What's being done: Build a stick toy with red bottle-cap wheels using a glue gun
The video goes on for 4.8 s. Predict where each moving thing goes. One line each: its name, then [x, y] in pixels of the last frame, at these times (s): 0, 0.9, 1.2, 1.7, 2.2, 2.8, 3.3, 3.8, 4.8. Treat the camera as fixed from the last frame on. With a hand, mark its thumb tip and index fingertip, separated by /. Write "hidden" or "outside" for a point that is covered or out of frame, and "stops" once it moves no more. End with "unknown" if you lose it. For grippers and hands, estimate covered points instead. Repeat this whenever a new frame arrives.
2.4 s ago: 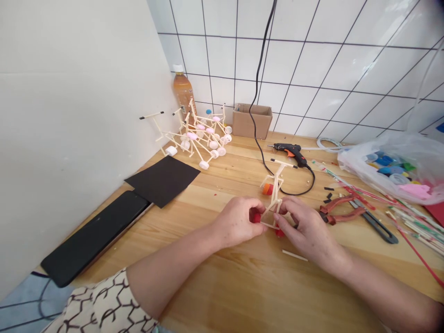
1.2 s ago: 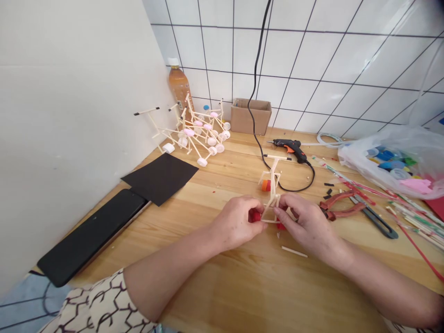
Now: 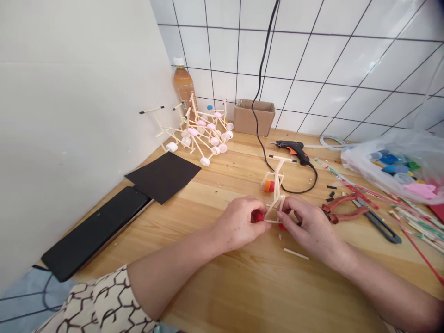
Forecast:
left hand: [268, 226]/[265, 222] [269, 226]/[266, 223] [270, 229]/[266, 222] [274, 227]/[267, 217] [279, 199]/[280, 200] [281, 200]/[280, 201] [281, 202]/[278, 201] [282, 202]/[276, 200] [281, 198]/[278, 194]
right hand: [280, 212]/[283, 220] [281, 211]/[286, 220] [284, 209]/[285, 215] [288, 205]/[286, 204] [286, 202]/[283, 205] [284, 202]/[281, 208] [279, 201]/[278, 207] [277, 199]/[280, 207] [279, 196]/[279, 202]

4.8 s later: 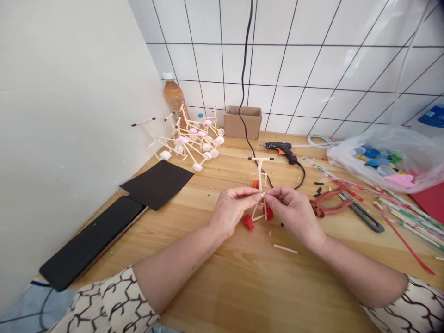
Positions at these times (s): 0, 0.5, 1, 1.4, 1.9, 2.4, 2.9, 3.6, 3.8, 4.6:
left hand: [265, 196]/[263, 192] [265, 197]/[262, 196] [260, 190]/[259, 189] [247, 186]/[247, 174] [257, 180]/[257, 181] [251, 174]/[249, 181] [247, 177]/[246, 183] [249, 181]/[246, 189] [250, 180]/[246, 188] [248, 178]/[245, 185]
right hand: [264, 194]/[266, 200] [263, 196]/[266, 202] [264, 193]/[266, 198] [266, 193]/[266, 198] [266, 192]/[265, 198] [274, 219]/[263, 210] [273, 215]/[271, 211] [287, 224]/[281, 203] [304, 225]/[293, 216] [297, 217]/[281, 215]

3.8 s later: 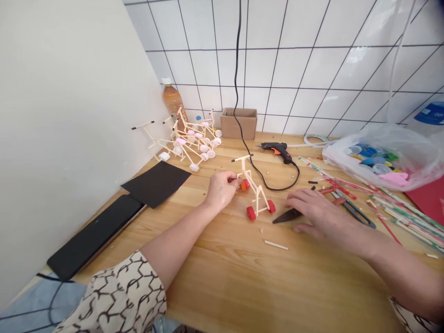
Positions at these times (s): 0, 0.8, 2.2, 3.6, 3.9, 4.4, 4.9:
red-handled pliers: [293, 214] [304, 204] [314, 201] stops
left hand: [243, 179]/[239, 187] [241, 177]/[238, 184] [238, 179]/[237, 177] [254, 204]/[257, 207] stops
right hand: [295, 222]/[284, 214] [288, 215]/[272, 213] [263, 199]/[265, 204] stops

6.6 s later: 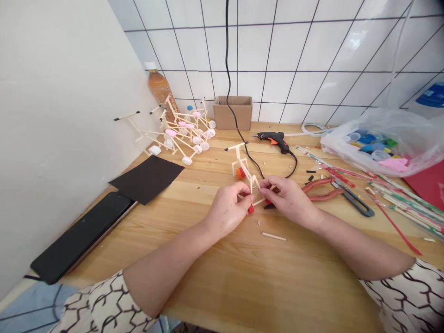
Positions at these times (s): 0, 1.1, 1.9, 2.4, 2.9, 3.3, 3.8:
right hand: [262, 190]/[261, 195] [269, 194]/[262, 191] [270, 200]/[262, 198] [268, 200]/[262, 198] [264, 192]/[263, 197] stops

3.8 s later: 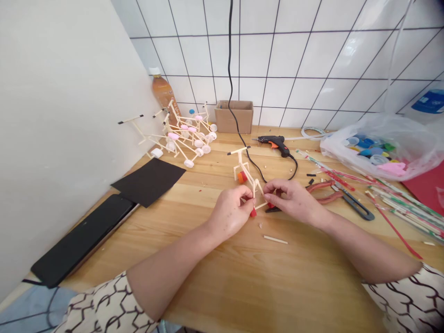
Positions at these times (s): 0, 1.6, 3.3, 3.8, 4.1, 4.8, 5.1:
black and orange glue gun: [273, 141] [273, 138] hidden [299, 237] [299, 238] [293, 235] [290, 238]
right hand: [266, 196]/[264, 200] [273, 142]/[275, 139] unknown

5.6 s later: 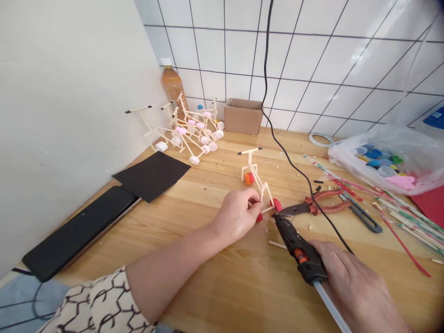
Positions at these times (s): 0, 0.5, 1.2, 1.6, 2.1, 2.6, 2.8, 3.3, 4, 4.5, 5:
black and orange glue gun: [299, 248] [300, 248] [298, 250] [298, 250] [299, 253] [306, 245] [305, 239] [300, 237] [301, 239] stops
right hand: [334, 271]/[308, 248] [334, 268]/[309, 249] [326, 266]/[308, 247] [334, 265]/[308, 248] [326, 265]/[305, 248] [316, 263]/[306, 252] [315, 255]/[303, 248] [311, 249]/[297, 240] [310, 250]/[299, 242] [312, 252]/[298, 243] [311, 251]/[299, 239]

